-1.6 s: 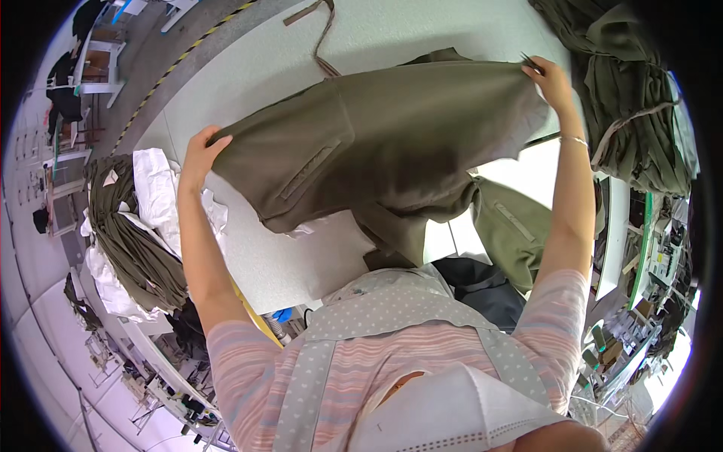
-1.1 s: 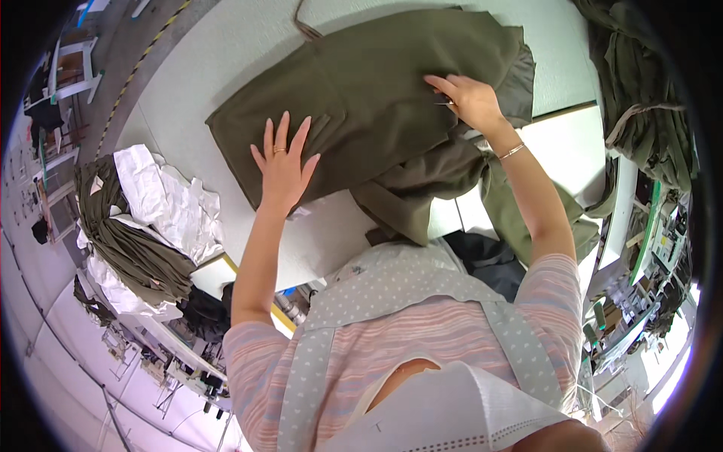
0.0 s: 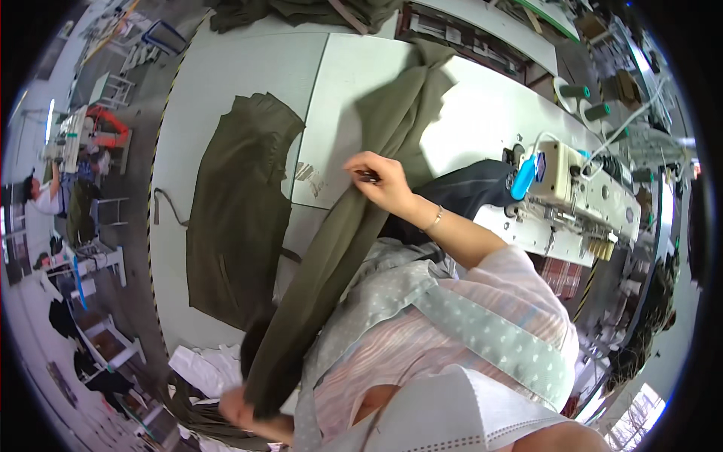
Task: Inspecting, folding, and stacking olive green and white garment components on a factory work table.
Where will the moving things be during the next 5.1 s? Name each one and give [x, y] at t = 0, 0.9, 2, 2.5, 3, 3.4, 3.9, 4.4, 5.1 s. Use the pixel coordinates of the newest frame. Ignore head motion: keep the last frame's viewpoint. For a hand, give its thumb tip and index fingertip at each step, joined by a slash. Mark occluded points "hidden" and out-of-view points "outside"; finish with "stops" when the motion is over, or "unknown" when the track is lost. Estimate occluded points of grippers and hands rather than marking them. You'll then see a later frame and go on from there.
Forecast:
olive green garment panel: [288, 333] [297, 262] [199, 282] [173, 228] [201, 206] [240, 229] [245, 221] [251, 210] [241, 242]
olive green garment panel: [384, 141] [334, 247] [334, 247] [334, 247] [334, 247] [334, 247] [334, 247] [334, 247] [323, 267]
small black thread snips: [367, 175] [327, 265] [246, 243] [253, 190] [260, 154] [286, 196] [287, 149] [298, 90] [431, 163]
left hand: [248, 372]/[249, 376] [334, 279]/[325, 267] unknown
right hand: [357, 181]/[348, 167] [324, 258]/[338, 267] [251, 276]/[241, 269] [178, 113]/[180, 106] [265, 160]/[243, 153] [291, 202]/[276, 205] [283, 151]/[275, 152] [289, 104]/[299, 98] [413, 165]/[412, 161]

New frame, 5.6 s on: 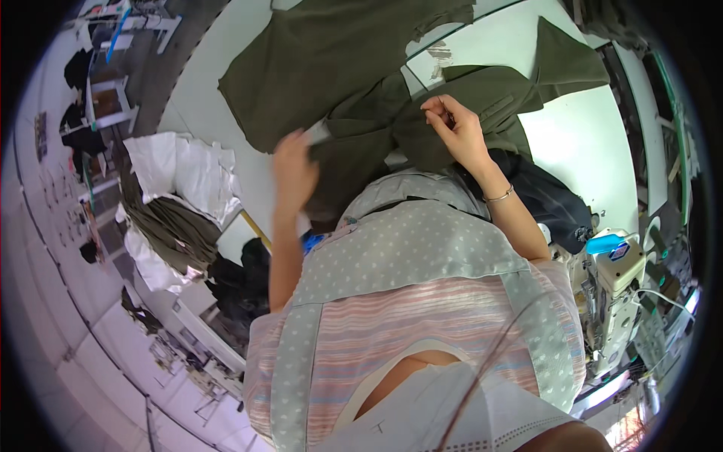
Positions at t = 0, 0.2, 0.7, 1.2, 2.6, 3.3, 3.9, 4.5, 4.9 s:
olive green garment panel: [352, 147] [343, 151] [368, 122] [362, 123] outside [338, 50] stops
olive green garment panel: [491, 99] [491, 99] [491, 99] [491, 99] [491, 99] [491, 99] [491, 99] [493, 119] [481, 106]
small black thread snips: [446, 118] [445, 123] [404, 162] [421, 141] outside outside [507, 23] [530, 186] [557, 168]
left hand: [314, 164]/[309, 135] [391, 140]/[391, 125] [383, 150]/[381, 144] [384, 150]/[382, 141] [121, 98]/[112, 97] [220, 76]/[214, 78] [340, 99]/[318, 63] [536, 93]/[527, 84] [367, 150]/[339, 145]
right hand: [431, 116]/[428, 108] [429, 119]/[424, 116] [403, 149]/[398, 168] [403, 145]/[410, 148] unknown

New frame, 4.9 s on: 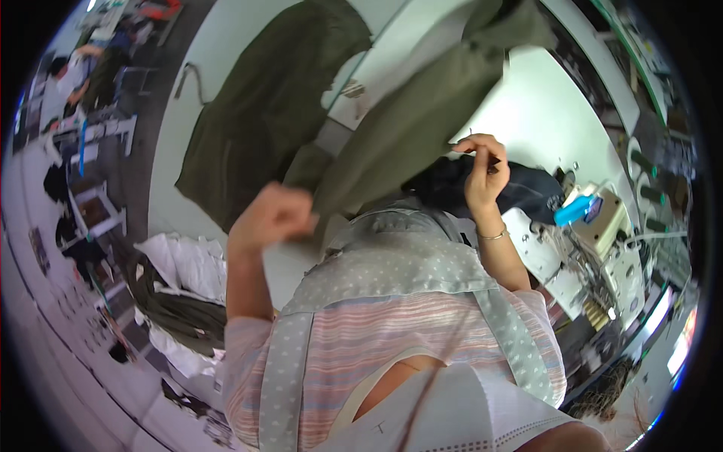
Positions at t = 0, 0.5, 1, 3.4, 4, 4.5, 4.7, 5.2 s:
olive green garment panel: [390, 141] [294, 217] [296, 224] [155, 178] [204, 126] [257, 130] [266, 119] [270, 113]
small black thread snips: [491, 162] [338, 194] [331, 202] outside [320, 64] [355, 31] [356, 14] outside
left hand: [304, 226]/[282, 228] [302, 227]/[297, 225] [325, 218]/[322, 200] [17, 258]/[17, 250] [179, 231]/[174, 222] [226, 221]/[221, 218] [233, 220]/[222, 202] [220, 123]/[213, 107]
right hand: [476, 143]/[469, 138] [325, 193]/[324, 194] [328, 196]/[338, 207] [219, 29]/[233, 23] [326, 64]/[303, 58] [340, 36]/[333, 24] [349, 18]/[344, 7] outside

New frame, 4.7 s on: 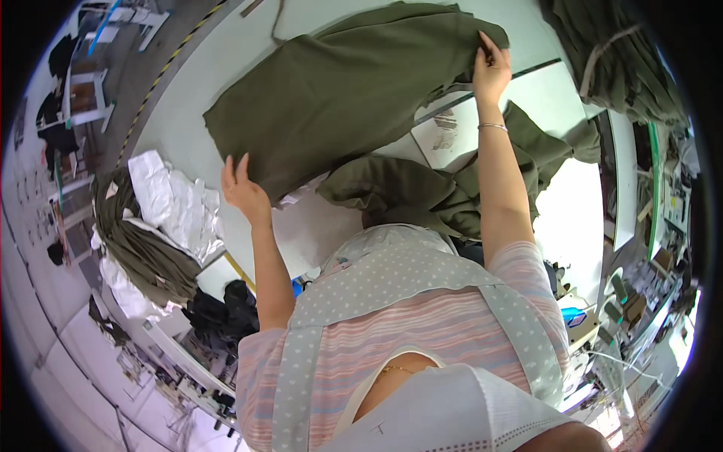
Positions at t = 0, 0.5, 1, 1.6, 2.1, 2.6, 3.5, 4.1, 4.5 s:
olive green garment panel: [345, 96] [353, 92] [373, 75] [365, 70] [356, 85] stops
olive green garment panel: [412, 192] [412, 192] [412, 192] [412, 192] [429, 196] [456, 192] [347, 242] [353, 253] [344, 277]
small black thread snips: [487, 53] [494, 35] [491, 30] [505, 78] [513, 121] [523, 241] [392, 239] [392, 239] [397, 221]
left hand: [251, 182]/[248, 158] [292, 73]/[296, 52] [333, 37]/[335, 28] [360, 86]/[365, 58] [380, 121]/[385, 98] [389, 189]/[386, 180] [372, 238]/[371, 232] [373, 239]/[379, 226] [344, 277]/[350, 227]
right hand: [479, 52]/[482, 40] [477, 24]/[491, 31] [480, 22]/[489, 21] outside [509, 119]/[519, 106] [521, 226]/[527, 222] [392, 232]/[389, 244] [388, 229]/[384, 240] [371, 258]/[338, 203]

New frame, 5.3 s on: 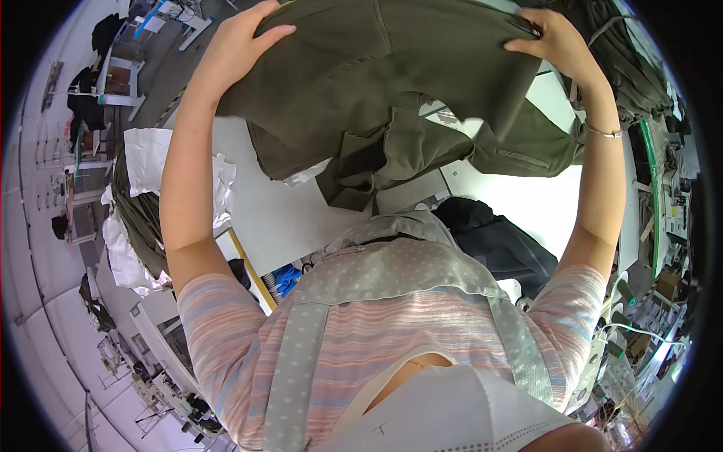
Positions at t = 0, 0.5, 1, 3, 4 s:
olive green garment panel: [373, 62] [347, 79] [353, 80] stops
olive green garment panel: [401, 153] [401, 153] [401, 153] outside [408, 189]
small black thread snips: [531, 27] [573, 53] hidden hidden [428, 203]
left hand: [288, 27]/[275, 14] [186, 141]/[181, 142] [269, 86]/[268, 67] [217, 166]/[219, 146] [410, 196]/[421, 176]
right hand: [515, 46]/[514, 23] [559, 63]/[560, 52] [451, 36]/[437, 21] unknown

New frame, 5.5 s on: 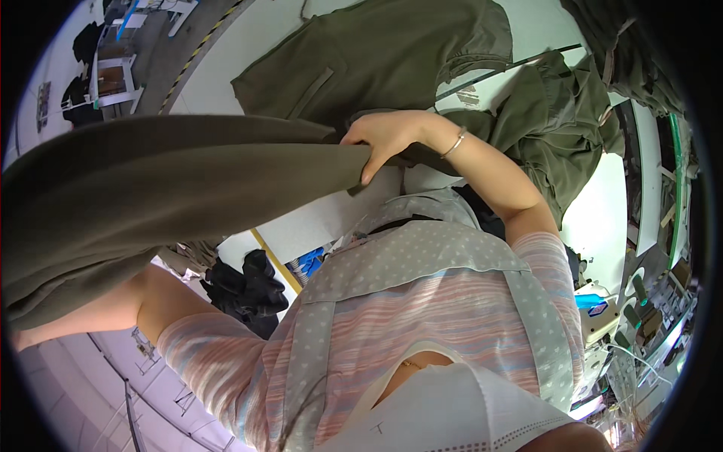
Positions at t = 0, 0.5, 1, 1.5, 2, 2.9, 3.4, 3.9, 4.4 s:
olive green garment panel: [169, 186] [357, 69] [191, 38] [368, 69] [349, 75] stops
olive green garment panel: [486, 130] [486, 130] [486, 130] [486, 130] [486, 130] [396, 184] [393, 150] [397, 189] [401, 194]
small black thread snips: hidden hidden hidden [509, 46] [549, 98] hidden hidden [416, 185] [418, 185]
right hand: [368, 184]/[346, 162] [545, 11]/[547, 6] unknown

